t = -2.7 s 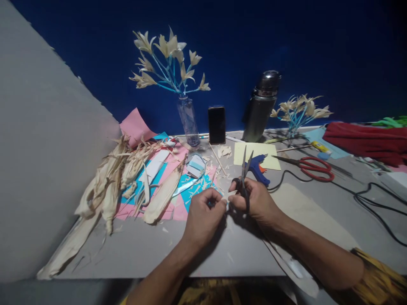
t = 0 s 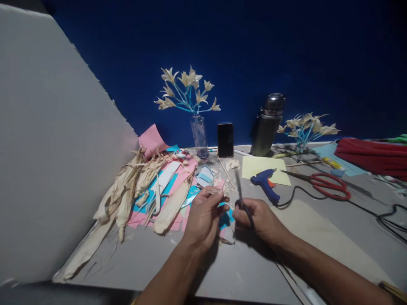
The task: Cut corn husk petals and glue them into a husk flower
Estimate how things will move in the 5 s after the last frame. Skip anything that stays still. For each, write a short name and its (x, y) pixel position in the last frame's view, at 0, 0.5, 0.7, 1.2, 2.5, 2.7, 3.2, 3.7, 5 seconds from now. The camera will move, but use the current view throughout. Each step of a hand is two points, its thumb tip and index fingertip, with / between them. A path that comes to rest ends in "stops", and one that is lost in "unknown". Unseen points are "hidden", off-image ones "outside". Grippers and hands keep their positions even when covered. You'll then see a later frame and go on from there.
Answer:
black-handled scissors: (242, 202) (257, 186) (245, 195) (232, 211) (232, 211) (232, 211) (236, 210) (232, 212) (255, 189)
small corn husk petal: (225, 194) (237, 200) (232, 201) (223, 199) (222, 203) (222, 202) (223, 202) (223, 204) (238, 208)
left hand: (228, 192)/(219, 196) (240, 199)/(233, 205) (232, 197)/(224, 204) (222, 197)/(216, 202) (223, 201)/(215, 203) (222, 202)/(214, 204) (224, 199)/(217, 203) (224, 201)/(216, 205) (239, 207)/(232, 211)
right hand: (229, 214)/(237, 218) (237, 200)/(242, 200) (231, 209)/(238, 212) (224, 229)/(240, 233) (226, 231)/(241, 240) (228, 231)/(242, 239) (228, 224)/(238, 236) (227, 231)/(240, 241) (239, 205)/(243, 200)

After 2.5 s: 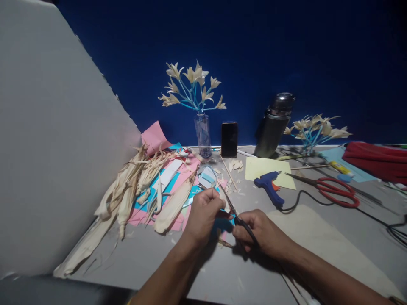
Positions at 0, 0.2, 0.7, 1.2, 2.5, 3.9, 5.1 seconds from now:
black-handled scissors: (235, 214) (235, 215) (239, 214) (235, 216) (259, 193) (231, 203) hidden
small corn husk petal: (226, 206) (225, 205) (227, 205) (226, 207) (242, 211) (247, 219) (239, 210)
left hand: (226, 204)/(218, 206) (225, 205)/(217, 206) (228, 202)/(220, 206) (228, 204)/(219, 208) (243, 211)/(235, 214) (245, 219)/(248, 223) (240, 212)/(233, 215)
right hand: (229, 235)/(244, 245) (231, 235)/(244, 244) (231, 228)/(241, 241) (229, 235)/(243, 246) (243, 209)/(246, 203) (238, 221)/(231, 214) (236, 216)/(238, 204)

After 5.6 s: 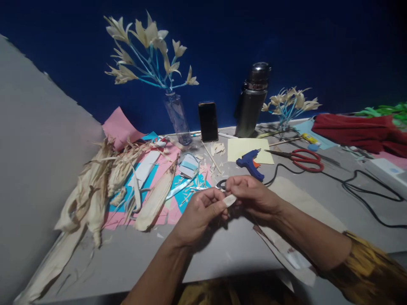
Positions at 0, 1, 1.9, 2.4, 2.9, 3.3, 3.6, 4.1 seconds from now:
small corn husk petal: (229, 201) (228, 199) (225, 193) (224, 198) (225, 197) (226, 201) (222, 195) (223, 200)
right hand: (232, 188)/(230, 191) (238, 192)/(236, 189) (226, 198)/(224, 187) (228, 192)/(225, 184) (239, 181)/(231, 184) (231, 195)/(228, 191) (226, 193)/(227, 189) (227, 196)/(229, 192)

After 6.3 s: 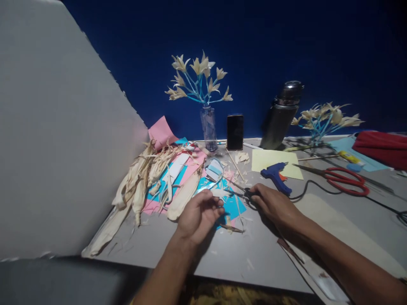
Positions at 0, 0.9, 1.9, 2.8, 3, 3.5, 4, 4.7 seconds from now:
black-handled scissors: (244, 193) (243, 201) (244, 206) (244, 212) (244, 213) (242, 213) (243, 217) (259, 186)
small corn husk petal: (219, 193) (225, 193) (228, 195) (226, 200) (225, 202) (224, 204) (222, 208) (240, 201)
left hand: (214, 195)/(209, 198) (221, 192)/(214, 194) (225, 193)/(219, 196) (224, 197)/(215, 199) (222, 197)/(216, 199) (224, 198)/(216, 202) (222, 202)/(217, 203) (237, 197)/(231, 201)
right hand: (252, 198)/(250, 198) (250, 212)/(249, 220) (257, 221)/(254, 231) (248, 233)/(263, 239) (246, 233)/(262, 239) (246, 236)/(260, 238) (247, 240)/(262, 238) (246, 209)/(245, 199)

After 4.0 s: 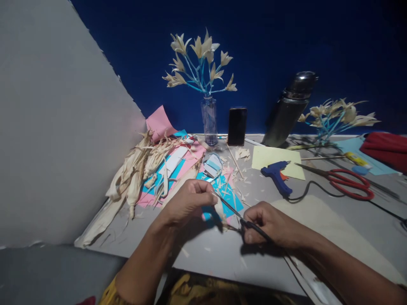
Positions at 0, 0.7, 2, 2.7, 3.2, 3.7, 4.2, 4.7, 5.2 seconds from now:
black-handled scissors: (240, 217) (259, 186) (246, 185) (247, 198) (240, 190) (236, 205) stops
small corn husk petal: (219, 208) (238, 201) (228, 169) (240, 181) (227, 177) (240, 186) (248, 195) (247, 197) (247, 205)
left hand: (218, 200)/(213, 201) (235, 197)/(229, 200) (230, 177)/(224, 178) (242, 191)/(238, 192) (229, 182)/(224, 185) (241, 193)/(235, 196) (248, 203)/(242, 203) (245, 201)/(237, 203) (248, 208)/(239, 207)
right hand: (242, 242)/(258, 240) (243, 210)/(243, 199) (241, 198)/(250, 204) (243, 207)/(245, 206) (247, 198)/(246, 198) (244, 199)/(243, 204) (242, 198)/(245, 193) (267, 185)/(261, 183) (253, 200)/(250, 194)

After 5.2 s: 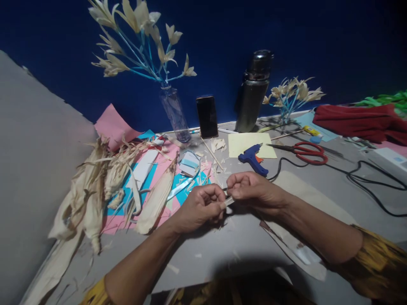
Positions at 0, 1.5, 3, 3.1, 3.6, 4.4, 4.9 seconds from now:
black-handled scissors: (220, 201) (220, 201) (220, 201) (220, 201) (216, 198) (266, 196) (272, 196)
small corn husk petal: (229, 201) (224, 188) (233, 227) (237, 251) (165, 207) (184, 199) (190, 198)
left hand: (230, 204)/(221, 204) (225, 192)/(218, 196) (235, 229)/(230, 226) (236, 249)/(232, 246) (163, 214)/(161, 216) (185, 207)/(181, 210) (191, 205)/(186, 209)
right hand: (233, 194)/(231, 187) (234, 173)/(237, 172) (238, 179)/(246, 184) (247, 185)/(253, 192) (230, 197)/(231, 198) (283, 203)/(285, 207) (214, 197)/(222, 197)

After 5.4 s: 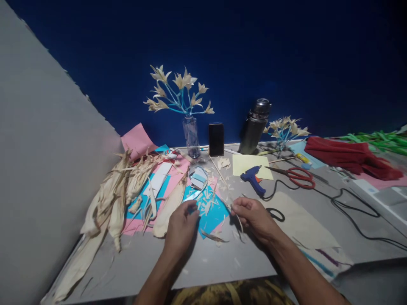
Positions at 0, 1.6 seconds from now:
small corn husk petal: (198, 204) (228, 191)
thin corn husk strip: (237, 217) (232, 200)
left hand: (202, 210)/(199, 207) (232, 188)/(229, 192)
right hand: (231, 206)/(233, 210) (224, 203)/(222, 209)

